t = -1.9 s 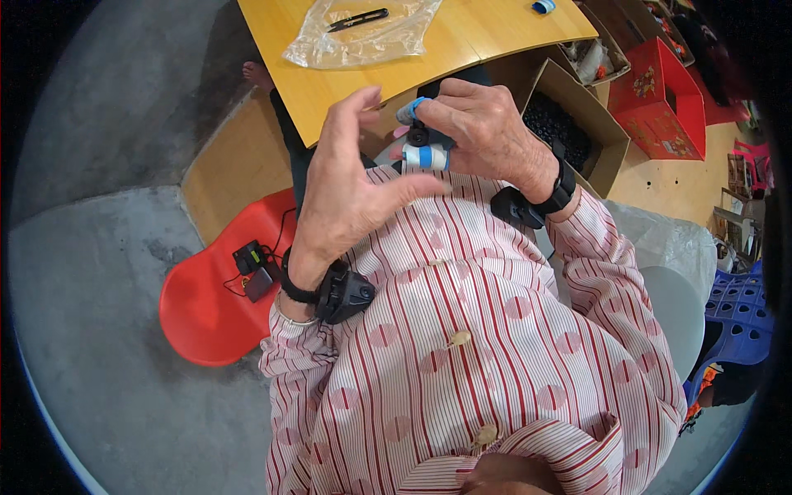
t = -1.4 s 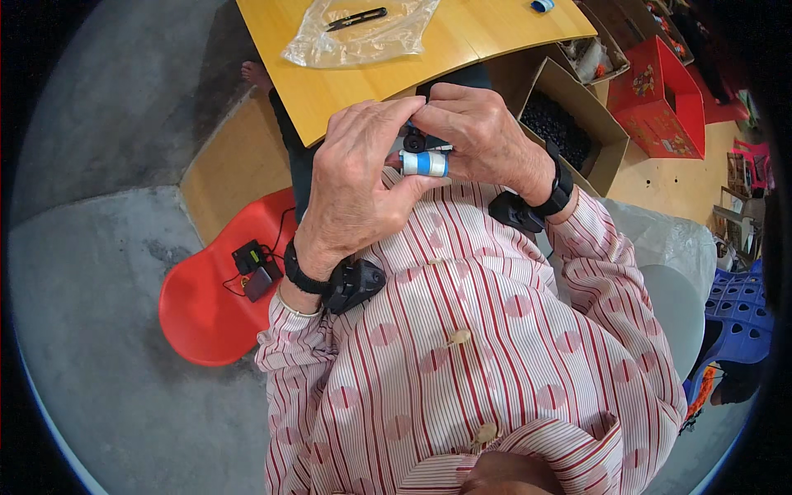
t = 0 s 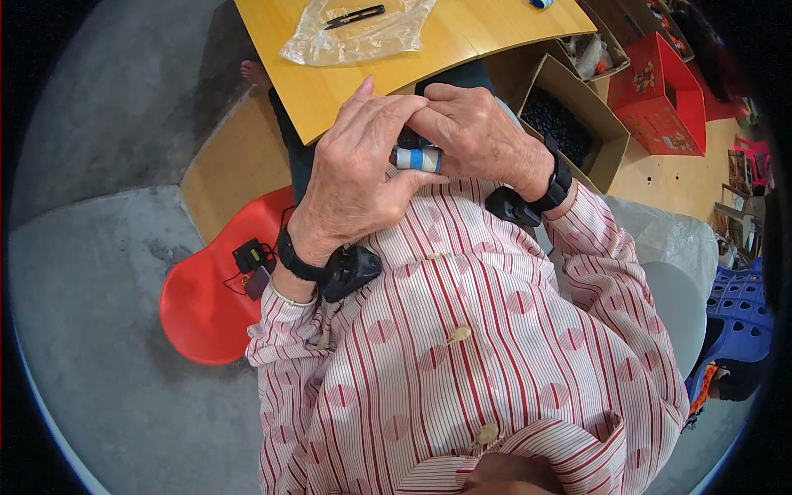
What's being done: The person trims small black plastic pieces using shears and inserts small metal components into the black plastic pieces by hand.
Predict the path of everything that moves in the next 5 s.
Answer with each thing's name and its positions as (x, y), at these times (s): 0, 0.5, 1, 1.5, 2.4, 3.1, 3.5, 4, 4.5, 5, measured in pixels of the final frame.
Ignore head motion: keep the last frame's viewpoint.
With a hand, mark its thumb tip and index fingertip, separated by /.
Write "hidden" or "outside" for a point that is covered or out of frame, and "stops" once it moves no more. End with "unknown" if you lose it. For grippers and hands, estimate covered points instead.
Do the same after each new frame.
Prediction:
small black plastic piece: (408, 137) (412, 124) (391, 110) (398, 114) (401, 110) (397, 112) (396, 114) (388, 103) (477, 118) (518, 129)
left hand: (428, 176)/(425, 104) (410, 138)/(411, 122) (394, 127)/(388, 118) (399, 133)/(386, 123) (381, 112)/(391, 105) (406, 124)/(385, 116) (401, 126)/(391, 119) (392, 113)/(388, 96) (442, 120)/(437, 106) (515, 134)/(515, 124)
right hand: (407, 153)/(412, 121) (414, 130)/(420, 107) (424, 120)/(415, 78) (419, 86)/(415, 86) (405, 87)/(398, 87) (403, 100)/(396, 87) (401, 104)/(393, 90) (405, 90)/(392, 81) (446, 98)/(439, 85) (538, 57)/(536, 64)

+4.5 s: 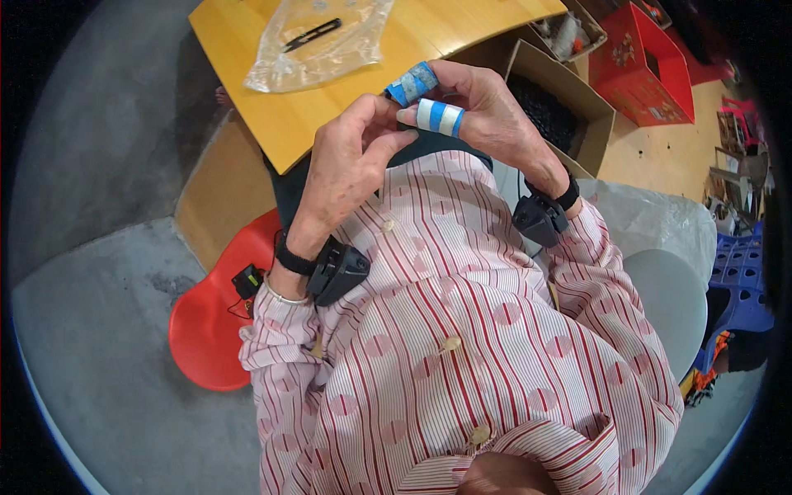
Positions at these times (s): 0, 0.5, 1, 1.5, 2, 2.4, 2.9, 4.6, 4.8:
small black plastic piece: (446, 123) (494, 124) (497, 157) hidden hidden hidden hidden hidden hidden
left hand: (407, 134)/(401, 119) (492, 130)/(491, 118) (492, 158)/(497, 152) (497, 179)/(504, 177) (497, 181)/(503, 181) (494, 184)/(499, 185) (491, 186)/(496, 187) (486, 192)/(492, 190) (483, 192)/(487, 191)
right hand: (405, 113)/(398, 99) (505, 47)/(503, 54) (526, 107)/(501, 123) (531, 141)/(511, 156) (522, 159)/(514, 172) (530, 158)/(507, 177) (523, 160)/(505, 183) (492, 180)/(501, 178) (502, 174)/(496, 192)

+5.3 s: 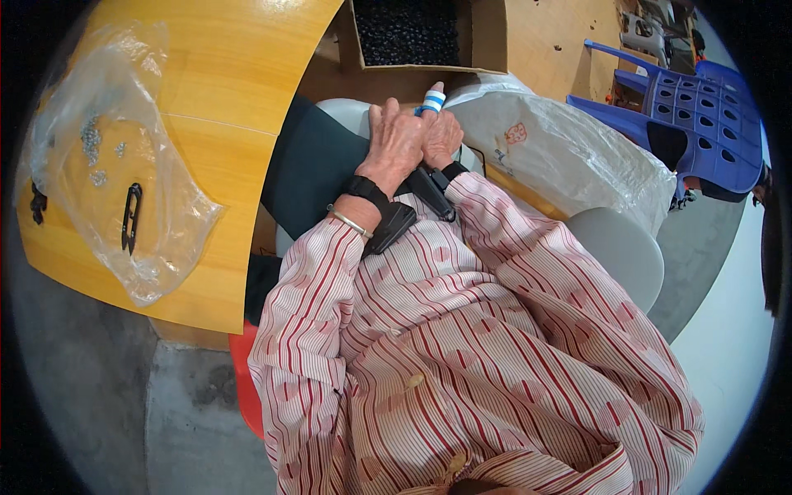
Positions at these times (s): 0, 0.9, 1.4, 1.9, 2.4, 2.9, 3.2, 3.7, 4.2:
small black plastic piece: hidden hidden hidden (359, 126) (195, 239) (159, 297) (162, 291) (161, 287) (166, 281)
black thread shears: (131, 217) (131, 217) (131, 217) (131, 217) (131, 217) (136, 208) (146, 207) (136, 222) (153, 240)
left hand: (420, 134)/(430, 118) (409, 143)/(415, 129) (416, 141)/(419, 131) (365, 141)/(352, 134) (207, 255)/(198, 240) (174, 300)/(145, 286) (176, 290)/(146, 282) (174, 287)/(147, 278) (181, 283)/(150, 272)
right hand: (425, 105)/(426, 125) (417, 113)/(424, 127) (443, 86)/(427, 111) (387, 54)/(338, 83) (176, 236)/(179, 223) (164, 177)/(130, 194) (168, 177)/(134, 193) (142, 216)/(144, 202) (160, 237)/(161, 219)

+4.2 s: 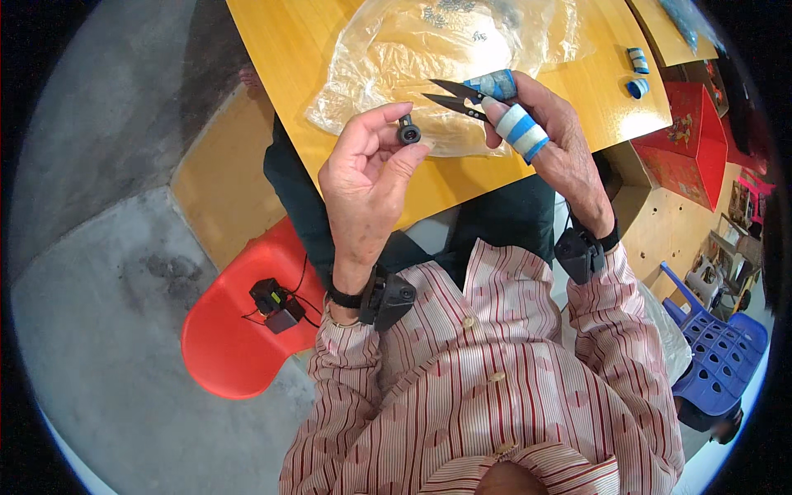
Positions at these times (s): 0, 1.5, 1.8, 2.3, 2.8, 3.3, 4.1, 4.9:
black thread shears: (473, 104) (461, 126) (463, 128) (459, 136) (449, 138) (450, 131) (455, 122) (463, 120)
left hand: (422, 147)/(405, 109) (400, 144)/(391, 109) (403, 153)/(402, 121) (402, 137)/(392, 117) (404, 135)/(391, 121) (404, 136)/(393, 122) (415, 134)/(404, 105) (419, 132)/(419, 100)
right hand: (491, 111)/(479, 103) (483, 130)/(471, 116) (486, 131)/(472, 120) (481, 145)/(471, 128) (470, 147)/(457, 132) (469, 142)/(467, 138) (472, 136)/(474, 127) (476, 131)/(474, 121)

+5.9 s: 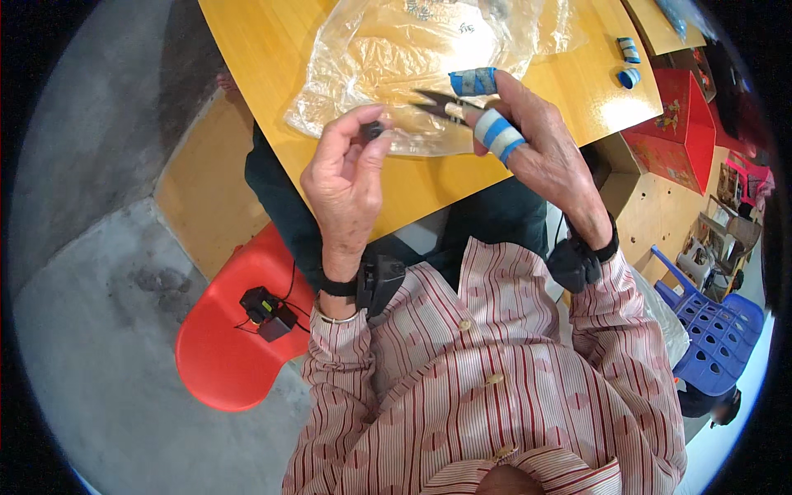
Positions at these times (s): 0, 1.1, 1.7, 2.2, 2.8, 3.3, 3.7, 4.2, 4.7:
small black plastic piece: (371, 130) (396, 134) (425, 144) (430, 152) (427, 151) (423, 145) (428, 141) stops
black thread shears: (457, 110) (574, 44) (580, 54) stops
left hand: (384, 138)/(378, 111) (403, 145)/(393, 113) (432, 157)/(427, 115) (435, 167)/(435, 123) (438, 165)/(435, 118) (429, 157)/(408, 112) (428, 155)/(410, 112) (424, 150)/(407, 104) (429, 153)/(409, 103)
right hand: (475, 120)/(473, 91) (575, 61)/(584, 54) (454, 118)/(425, 86) (447, 140)/(420, 98) (446, 139)/(422, 100) (447, 140)/(424, 96) (447, 138)/(426, 100) (450, 140)/(432, 99) (456, 145)/(435, 101)

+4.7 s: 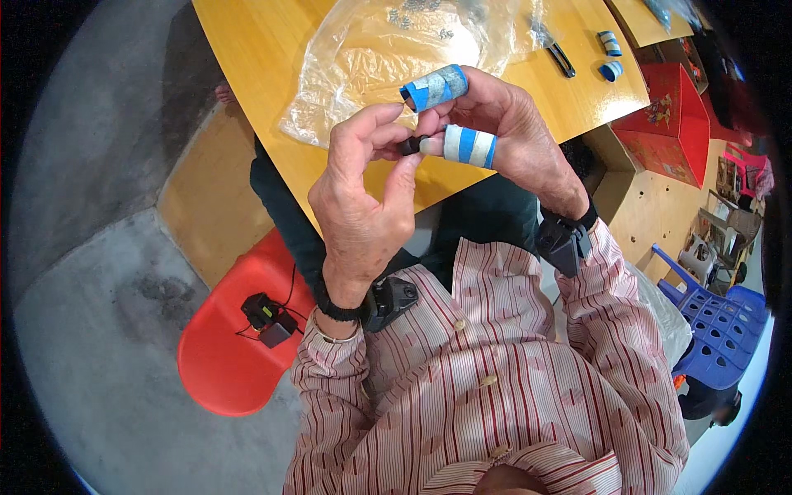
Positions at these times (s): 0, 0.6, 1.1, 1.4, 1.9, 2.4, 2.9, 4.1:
left hand: (412, 156)/(389, 109) (404, 158)/(387, 112) (404, 159)/(378, 107) (402, 154)/(376, 108) (406, 157)/(390, 119) (410, 154)/(391, 113) (411, 141)/(384, 102) (428, 150)/(403, 103)
right hand: (435, 146)/(414, 106) (434, 142)/(410, 107) (429, 144)/(410, 113) (427, 140)/(410, 112) (424, 145)/(407, 107) (423, 149)/(412, 114) (423, 167)/(423, 116) (431, 172)/(437, 133)

